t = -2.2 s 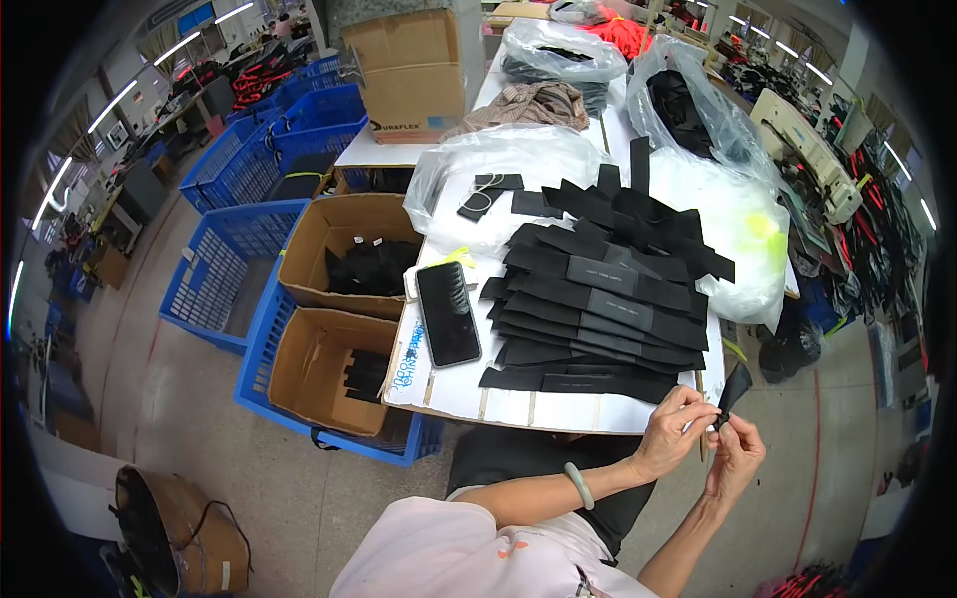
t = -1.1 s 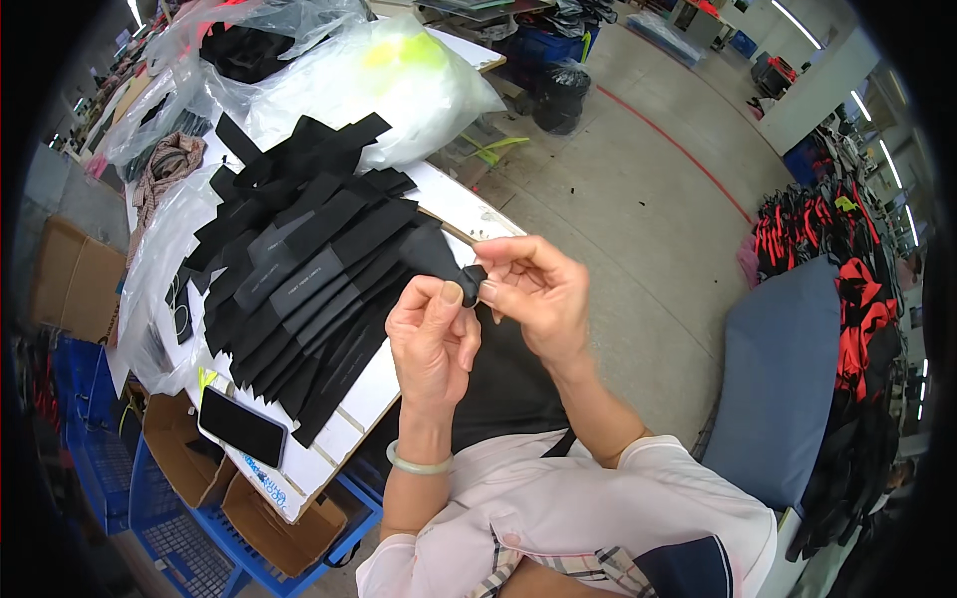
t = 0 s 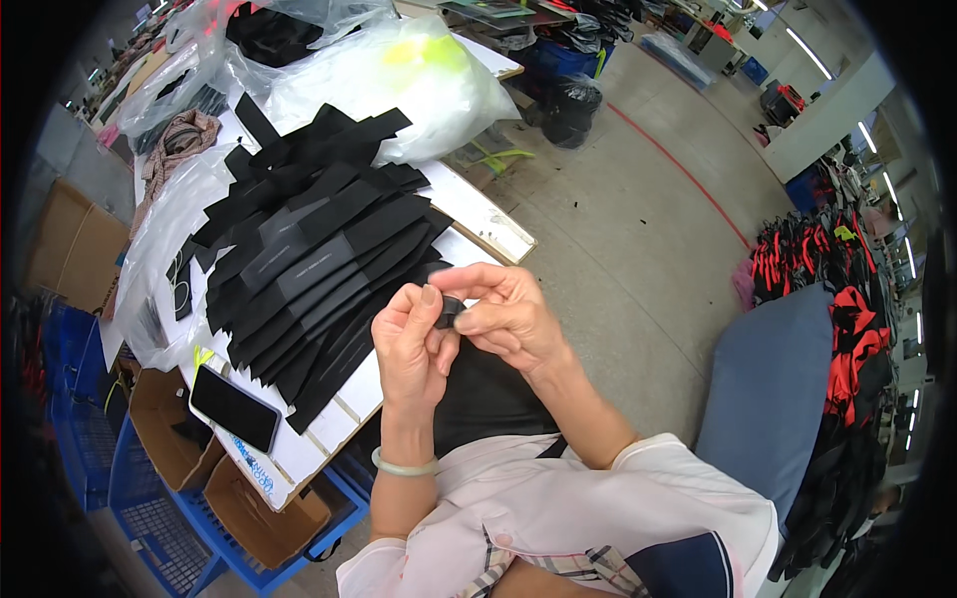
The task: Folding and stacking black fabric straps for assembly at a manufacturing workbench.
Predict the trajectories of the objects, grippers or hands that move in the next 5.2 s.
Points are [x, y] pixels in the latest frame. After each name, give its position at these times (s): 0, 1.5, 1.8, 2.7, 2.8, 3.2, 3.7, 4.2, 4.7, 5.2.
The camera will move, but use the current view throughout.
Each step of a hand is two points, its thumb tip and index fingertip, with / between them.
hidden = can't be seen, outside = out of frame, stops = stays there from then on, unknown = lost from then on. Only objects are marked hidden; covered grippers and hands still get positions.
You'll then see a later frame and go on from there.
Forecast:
black fabric sleeve with printed text: [446, 306] [453, 284] [455, 285] [438, 313] [432, 333] [384, 323] [394, 315] [396, 319] [370, 339] [375, 346]
left hand: [426, 287]/[430, 318] [433, 317]/[445, 310] [441, 320]/[449, 298] [387, 283]/[423, 266] [396, 278]/[430, 274] [411, 326]/[441, 343] [372, 274]/[409, 300] [344, 292]/[384, 291] [381, 313]/[396, 350] [388, 333]/[414, 365]
right hand: [465, 325]/[439, 277] [472, 275]/[472, 248] [473, 266]/[481, 244] [447, 327]/[443, 357] [438, 355]/[442, 378] [422, 336]/[443, 443] [391, 331]/[412, 349] [405, 332]/[404, 348] [405, 345]/[407, 374] [413, 355]/[427, 400]

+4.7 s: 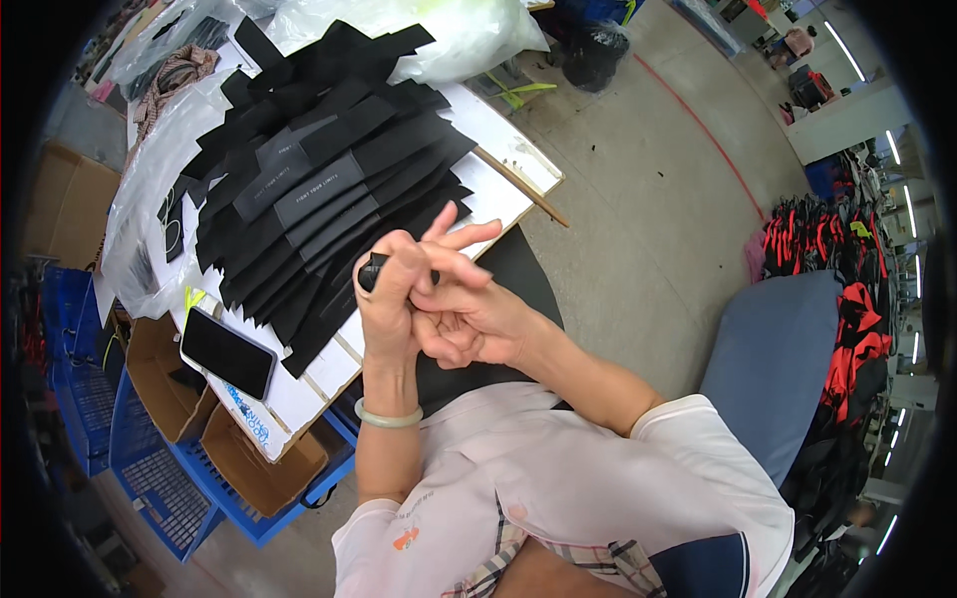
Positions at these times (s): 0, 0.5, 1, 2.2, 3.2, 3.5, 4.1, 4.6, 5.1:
black fabric sleeve with printed text: [377, 271] [383, 278] [399, 267] [407, 229] [338, 201] [275, 214] [330, 208] [333, 213] [436, 246]
wooden stick: [519, 184] [519, 184] [519, 184] [506, 171] [466, 277] [444, 253] [418, 235] [577, 200] [505, 158]
left hand: [393, 239]/[408, 284] [401, 262]/[428, 301] [371, 224]/[409, 255] [390, 169]/[400, 177] [400, 178]/[417, 228] [285, 181]/[338, 224] [379, 189]/[389, 233] [352, 184]/[414, 164] [464, 252]/[520, 265]
right hand: [417, 278]/[418, 312] [425, 289]/[440, 342] [413, 272]/[417, 265] [531, 196]/[538, 187] [562, 335]/[550, 319] [563, 319]/[547, 306] [534, 305]/[518, 287] [641, 283]/[636, 272] [543, 194]/[540, 173]

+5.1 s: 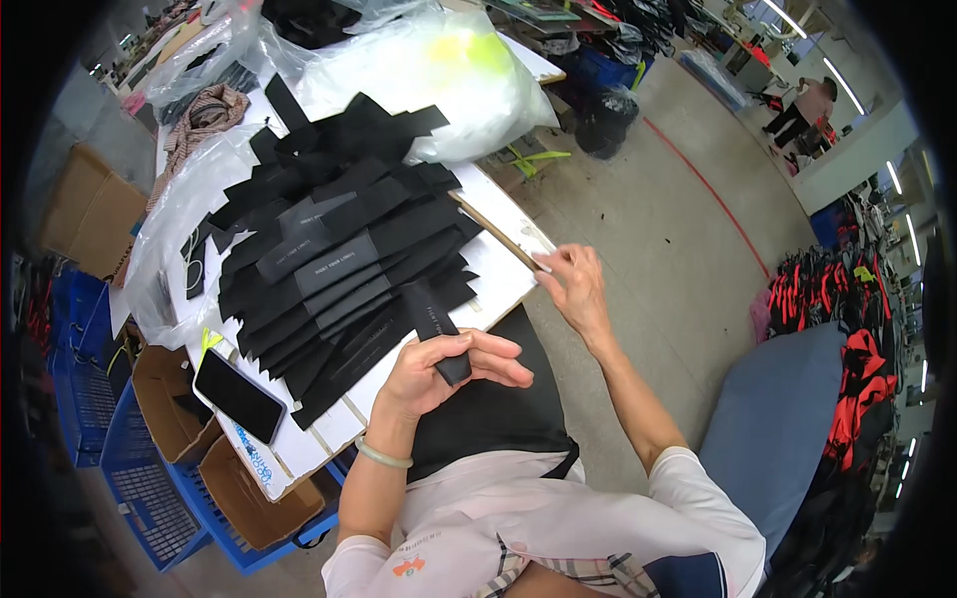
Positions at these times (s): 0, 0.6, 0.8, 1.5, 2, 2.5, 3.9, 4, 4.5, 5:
black fabric sleeve with printed text: [437, 329] [478, 314] [473, 310] [454, 314] [347, 366] [252, 384] [364, 212] [418, 253] [473, 351] [447, 360]
wooden stick: [505, 242] [520, 277] stops
long black fabric strap: hidden hidden hidden hidden hidden hidden [512, 186] [541, 247] [554, 387] [524, 381]
left hand: [462, 336]/[512, 349] [484, 354]/[503, 372] [436, 325]/[486, 334] [439, 348]/[456, 345] [343, 342]/[373, 305] [235, 368]/[261, 323] [428, 203]/[422, 173] [478, 245]/[483, 233] [506, 363]/[517, 358] [438, 319]/[460, 327]
right hand: [541, 274]/[539, 255] [485, 275]/[485, 270] [490, 275]/[491, 264] [475, 271]/[475, 266] [374, 346]/[361, 302] [249, 216]/[253, 208] [491, 145]/[502, 140] [530, 216]/[542, 211] [537, 392]/[546, 365] [520, 384]/[529, 383]

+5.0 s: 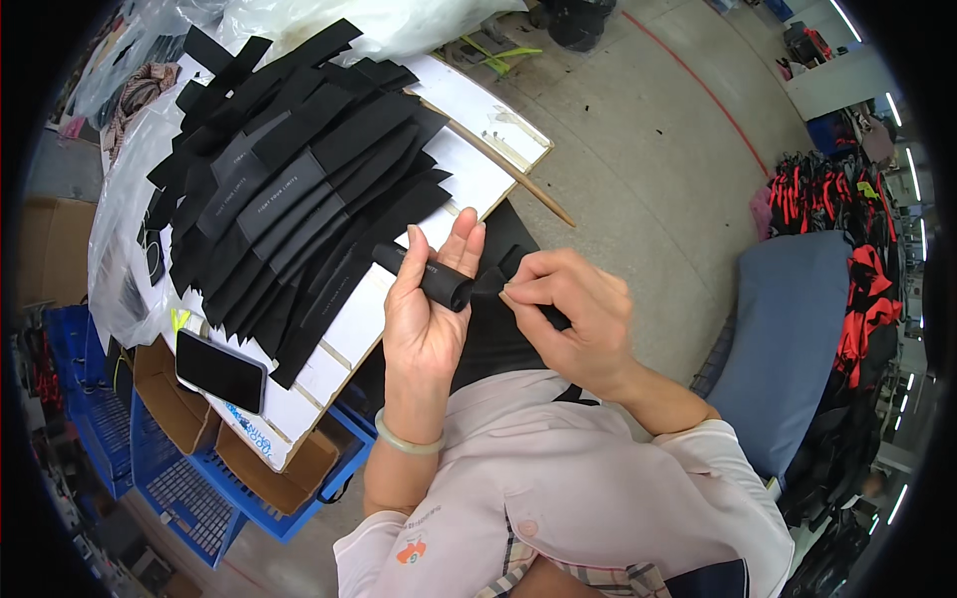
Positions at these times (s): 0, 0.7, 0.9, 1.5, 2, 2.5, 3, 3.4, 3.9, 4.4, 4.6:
black fabric sleeve with printed text: [428, 277] [376, 264] [356, 244] [354, 242] [373, 258] [470, 307] [453, 190] [445, 189] [377, 171] [239, 158] [254, 148]
long black fabric strap: [523, 293] [475, 308] [453, 300] [435, 283] [449, 294] [442, 238] [453, 190] [441, 185] [340, 165] [239, 158] [254, 148]
left hand: [409, 229]/[438, 234] [392, 228]/[393, 233] [380, 219]/[379, 206] [367, 212]/[393, 195] [383, 239]/[412, 230] [465, 265]/[512, 254] [470, 239]/[486, 238] [467, 239]/[474, 231] [418, 214]/[430, 216] [417, 250]/[426, 249] [231, 256]/[243, 252]
right hand: [519, 297]/[530, 295] [459, 327]/[445, 288] [449, 325]/[421, 287] [436, 293]/[425, 279] [450, 329]/[442, 296] [383, 151]/[391, 159] [392, 127]/[399, 131] [365, 120]/[380, 138] [347, 180]/[334, 175] [218, 165]/[195, 162] [189, 149]/[164, 144]

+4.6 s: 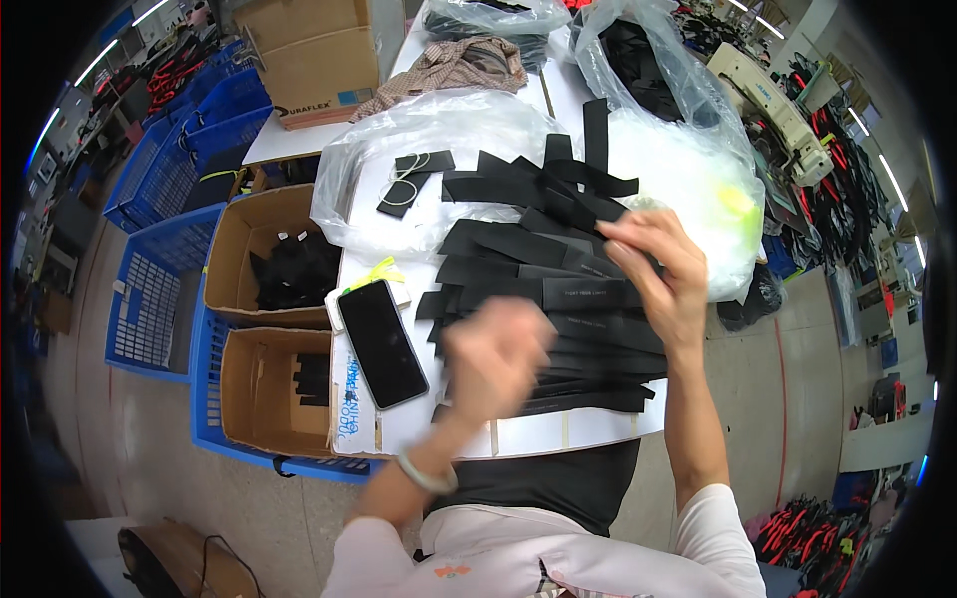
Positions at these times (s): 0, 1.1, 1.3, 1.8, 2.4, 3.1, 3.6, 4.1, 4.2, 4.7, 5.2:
black fabric sleeve: hidden [422, 185] [460, 185] [509, 217] [616, 313] [650, 350] [673, 354] [679, 366] [658, 379] [652, 357] [645, 392]
left hand: [535, 329]/[538, 333] [395, 204]/[383, 164] [422, 207]/[407, 167] [494, 218]/[497, 213] [596, 324]/[613, 314] [639, 353]/[650, 348] [656, 398]/[651, 348] [643, 390]/[655, 377] [637, 390]/[647, 380] [635, 382]/[641, 378] [622, 396]/[629, 391]
right hand: [612, 254]/[611, 231] [505, 263]/[489, 258] [463, 204]/[461, 214] [544, 251]/[554, 252] [663, 349]/[659, 317] [686, 375]/[697, 346] [699, 391]/[708, 380] [664, 398]/[672, 389] [656, 396]/[658, 398] [660, 393]/[664, 378] [662, 406]/[677, 397]

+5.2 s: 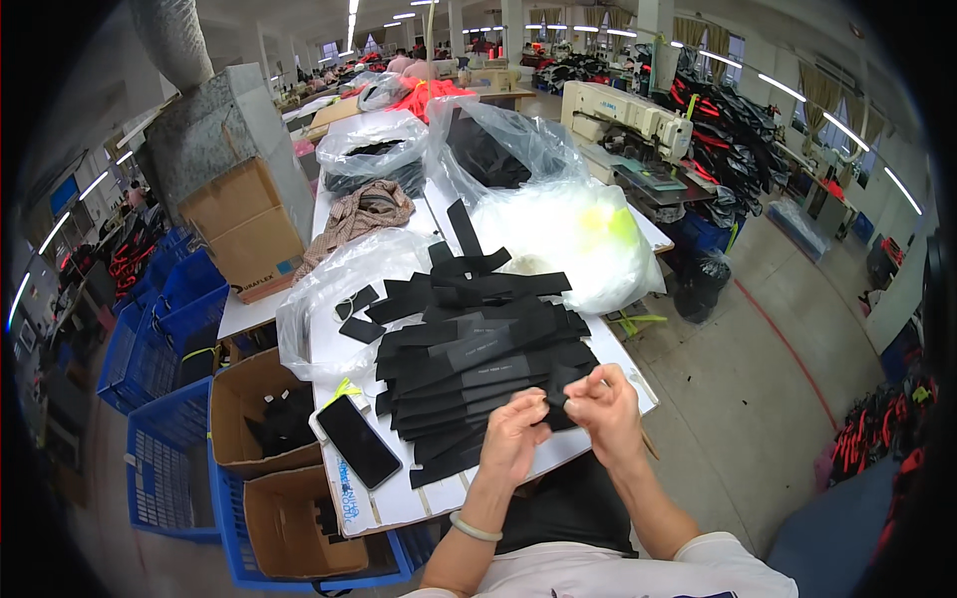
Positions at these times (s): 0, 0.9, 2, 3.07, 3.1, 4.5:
black fabric sleeve: [558, 395] [538, 394] [550, 414] [544, 414] [546, 412] [526, 412]
left hand: [545, 407]/[548, 400] [524, 395]/[534, 412] [534, 427]/[535, 416] [520, 423]/[533, 407] [523, 423]/[535, 407] [501, 417]/[516, 394]
right hand: [574, 398]/[584, 386] [562, 408]/[550, 376] [559, 422]/[558, 402] [568, 410]/[571, 404] [568, 409]/[573, 400] [546, 429]/[539, 429]

